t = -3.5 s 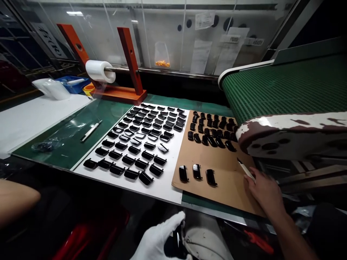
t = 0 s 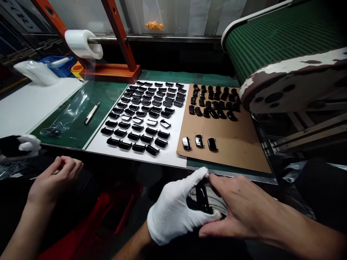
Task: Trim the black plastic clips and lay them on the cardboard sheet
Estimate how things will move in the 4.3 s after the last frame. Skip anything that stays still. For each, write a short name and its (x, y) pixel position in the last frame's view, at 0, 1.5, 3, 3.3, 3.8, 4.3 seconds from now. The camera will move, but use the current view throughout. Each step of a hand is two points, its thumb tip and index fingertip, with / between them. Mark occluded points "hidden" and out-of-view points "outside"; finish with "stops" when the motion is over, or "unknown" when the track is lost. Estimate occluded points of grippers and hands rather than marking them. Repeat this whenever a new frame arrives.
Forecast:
trimming knife: (210, 186) (211, 192) (212, 193) (216, 198) (242, 201) (217, 206)
black plastic clip: (203, 198) (205, 202) (206, 197) (203, 193) (203, 189) (201, 184)
left hand: (216, 217)/(203, 168) (217, 219)/(207, 172) (217, 214)/(204, 171) (216, 210)/(201, 165) (218, 207)/(203, 164) (215, 199)/(202, 163)
right hand: (201, 235)/(206, 192) (201, 233)/(210, 198) (204, 230)/(216, 203) (206, 230)/(218, 206) (244, 188)/(223, 183) (213, 200)/(204, 198)

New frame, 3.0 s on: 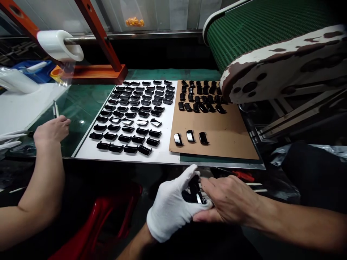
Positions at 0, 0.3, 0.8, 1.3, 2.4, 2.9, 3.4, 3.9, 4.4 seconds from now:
trimming knife: (203, 185) (205, 190) (230, 189) (209, 196) hidden hidden (246, 179) (230, 187) (225, 184)
black plastic clip: (196, 190) (193, 186) (192, 182) (191, 178) (231, 142) stops
black plastic clip: (203, 138) (203, 138) (203, 138) (203, 138) hidden (205, 136) (210, 162) (207, 185) (216, 195)
left hand: (208, 204)/(194, 165) (206, 201)/(190, 160) (206, 197)/(192, 158) (204, 190)/(191, 157) (219, 150)/(216, 127) (206, 147)/(209, 129) (220, 178)/(208, 140) (221, 204)/(204, 156) (234, 220)/(214, 162)
right hand: (195, 221)/(207, 194) (195, 220)/(208, 197) (231, 177)/(213, 175) (205, 192)/(197, 191) unknown

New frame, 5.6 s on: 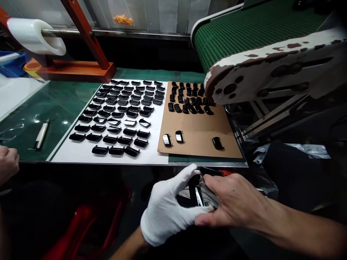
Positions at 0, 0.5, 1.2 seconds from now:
trimming knife: (205, 183) (206, 187) (216, 189)
black plastic clip: (196, 192) (196, 190) (195, 183)
left hand: (209, 210)/(195, 166) (211, 207)/(195, 164) (209, 204)/(192, 159)
right hand: (197, 224)/(209, 195) (197, 222)/(208, 195) (195, 215)/(215, 201)

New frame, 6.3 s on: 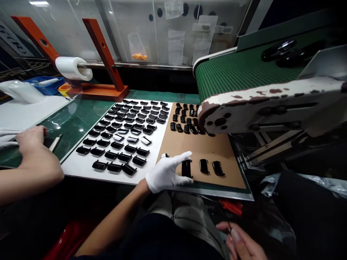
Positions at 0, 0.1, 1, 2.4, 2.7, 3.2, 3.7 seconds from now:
black plastic clip: (187, 169) (188, 189) (187, 243) (183, 236) (183, 237) (185, 238) (187, 234)
left hand: (190, 182)/(190, 153) (193, 205)/(191, 165) outside/(190, 205) (196, 259)/(187, 206) outside/(187, 208) (198, 258)/(190, 212) (199, 256)/(189, 210)

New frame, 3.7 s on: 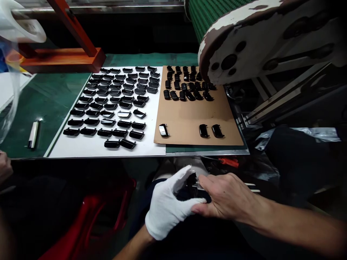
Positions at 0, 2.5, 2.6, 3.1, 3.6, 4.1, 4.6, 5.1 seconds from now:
trimming knife: (200, 186) hidden (219, 173) (204, 168) (201, 171) (195, 173) (193, 166) (190, 167)
black plastic clip: (192, 186) (192, 131) stops
black plastic clip: (163, 131) (165, 130) (175, 143) (193, 179) (194, 180) (190, 177) (186, 174) (185, 172)
left hand: (205, 200)/(192, 168) (173, 141)/(170, 117) (182, 154)/(175, 122) (207, 199)/(191, 148) (207, 196)/(190, 153) (202, 187)/(186, 155) (197, 185)/(182, 152) (195, 181)/(180, 151)

